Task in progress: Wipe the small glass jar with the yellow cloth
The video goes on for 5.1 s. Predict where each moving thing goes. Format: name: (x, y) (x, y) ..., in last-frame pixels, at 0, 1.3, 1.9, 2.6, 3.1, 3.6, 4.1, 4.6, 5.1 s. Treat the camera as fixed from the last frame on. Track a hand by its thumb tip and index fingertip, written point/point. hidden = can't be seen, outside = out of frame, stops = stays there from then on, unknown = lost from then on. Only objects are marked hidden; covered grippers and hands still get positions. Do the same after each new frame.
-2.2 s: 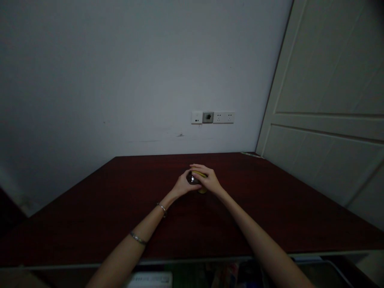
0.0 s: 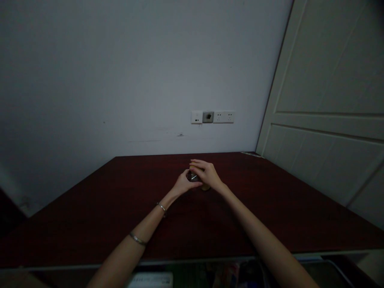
yellow cloth: (205, 185) (204, 179) (201, 175) (202, 177) (201, 179) (202, 182) (203, 181) (202, 182) (203, 178)
left hand: (201, 183)/(196, 171) (201, 179)/(198, 172) (196, 173)/(197, 175) (199, 185)/(193, 167) stops
right hand: (192, 169)/(188, 165) (204, 164)/(197, 161) (193, 182)/(195, 161) (194, 174)/(196, 162) (196, 173)/(192, 164) (198, 168)/(193, 164) (197, 168)/(194, 165) (196, 170)/(192, 167) (194, 176)/(189, 171)

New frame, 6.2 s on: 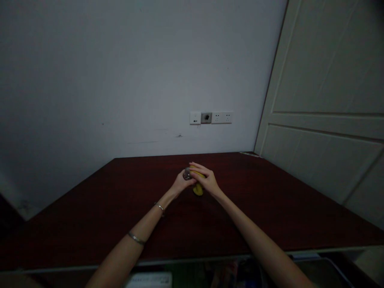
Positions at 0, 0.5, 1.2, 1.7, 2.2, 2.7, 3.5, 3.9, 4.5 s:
right hand: (193, 174)/(190, 169) (193, 174)/(189, 169) (198, 166)/(195, 163) (194, 172)/(190, 168) (191, 178)/(186, 175) (190, 179)/(185, 176) (200, 165)/(196, 163) (194, 182)/(193, 162) (192, 183)/(195, 160)

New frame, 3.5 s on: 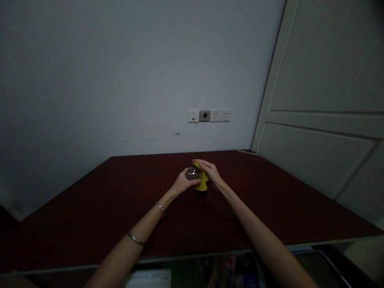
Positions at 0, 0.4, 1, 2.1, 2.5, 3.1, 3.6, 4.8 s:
left hand: (200, 181)/(196, 170) (196, 173)/(195, 171) (193, 171)/(195, 173) (198, 186)/(193, 169) (198, 184)/(192, 168) (198, 185)/(193, 168) (199, 186)/(193, 169) (201, 191)/(196, 170)
right hand: (199, 163)/(194, 161) (192, 180)/(192, 160) (190, 181)/(194, 158) (195, 168)/(190, 164) (193, 172)/(189, 169) stops

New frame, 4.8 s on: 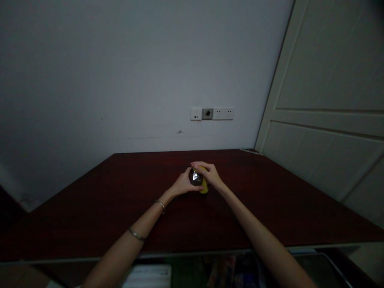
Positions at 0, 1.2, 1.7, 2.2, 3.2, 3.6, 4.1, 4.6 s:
yellow cloth: (205, 182) (201, 175) (204, 180) (204, 180) (203, 181) (204, 177) (200, 173) (203, 173)
left hand: (202, 189)/(197, 168) (200, 184)/(196, 168) (202, 185)/(198, 170) (201, 181)/(198, 169) (202, 181)/(198, 169) (202, 180)/(199, 170) (195, 171)/(197, 173) (197, 181)/(196, 164)
right hand: (195, 168)/(192, 166) (193, 173)/(188, 170) (199, 164)/(195, 162) (199, 165)/(195, 161) (198, 164)/(195, 161) (203, 160)/(196, 160) (191, 183)/(195, 156) (193, 170)/(199, 155)

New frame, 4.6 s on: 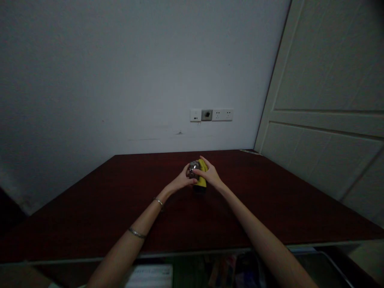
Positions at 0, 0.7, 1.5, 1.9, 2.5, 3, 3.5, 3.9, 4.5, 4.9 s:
small glass jar: (194, 170) (193, 172) (195, 174) (194, 174) (194, 175) (193, 175) (193, 176) (196, 177) (197, 178) (194, 175)
yellow cloth: (203, 173) (200, 179) (204, 181) (203, 180) (203, 181) (203, 181) (204, 180) (204, 182) (207, 183) (203, 182)
left hand: (197, 181)/(196, 164) (201, 181)/(196, 167) (203, 184)/(197, 167) (203, 182)/(195, 167) (202, 183)/(196, 168) (202, 181)/(195, 168) (202, 183)/(195, 169) (204, 186)/(197, 169) (203, 189)/(198, 169) (202, 184)/(197, 168)
right hand: (193, 170)/(199, 156) (198, 166)/(193, 158) (199, 165)/(193, 161) (196, 169)/(192, 165) (196, 169)/(192, 165) (196, 170)/(192, 167) (195, 172)/(191, 169) (198, 166)/(194, 164) stops

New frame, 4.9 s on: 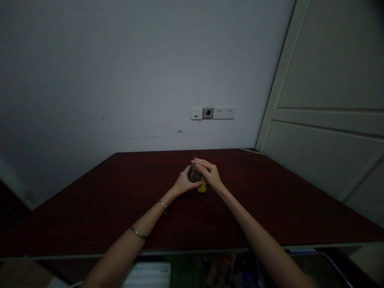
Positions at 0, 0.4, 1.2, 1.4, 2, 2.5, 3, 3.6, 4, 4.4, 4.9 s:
left hand: (202, 183)/(197, 167) (201, 180)/(196, 166) (202, 181)/(199, 167) (203, 183)/(199, 169) (202, 183)/(196, 168) (205, 188)/(201, 169) (197, 170)/(198, 175) (195, 176)/(197, 172) (198, 180)/(196, 168) (199, 181)/(195, 167) (201, 186)/(196, 167)
right hand: (197, 165)/(193, 163) (196, 169)/(191, 165) (200, 164)/(195, 160) (199, 163)/(195, 161) (195, 167)/(190, 164) (201, 164)/(196, 162) (192, 183)/(194, 157) (195, 172)/(199, 156) (193, 174)/(197, 158) (200, 164)/(196, 157) (199, 166)/(195, 160)

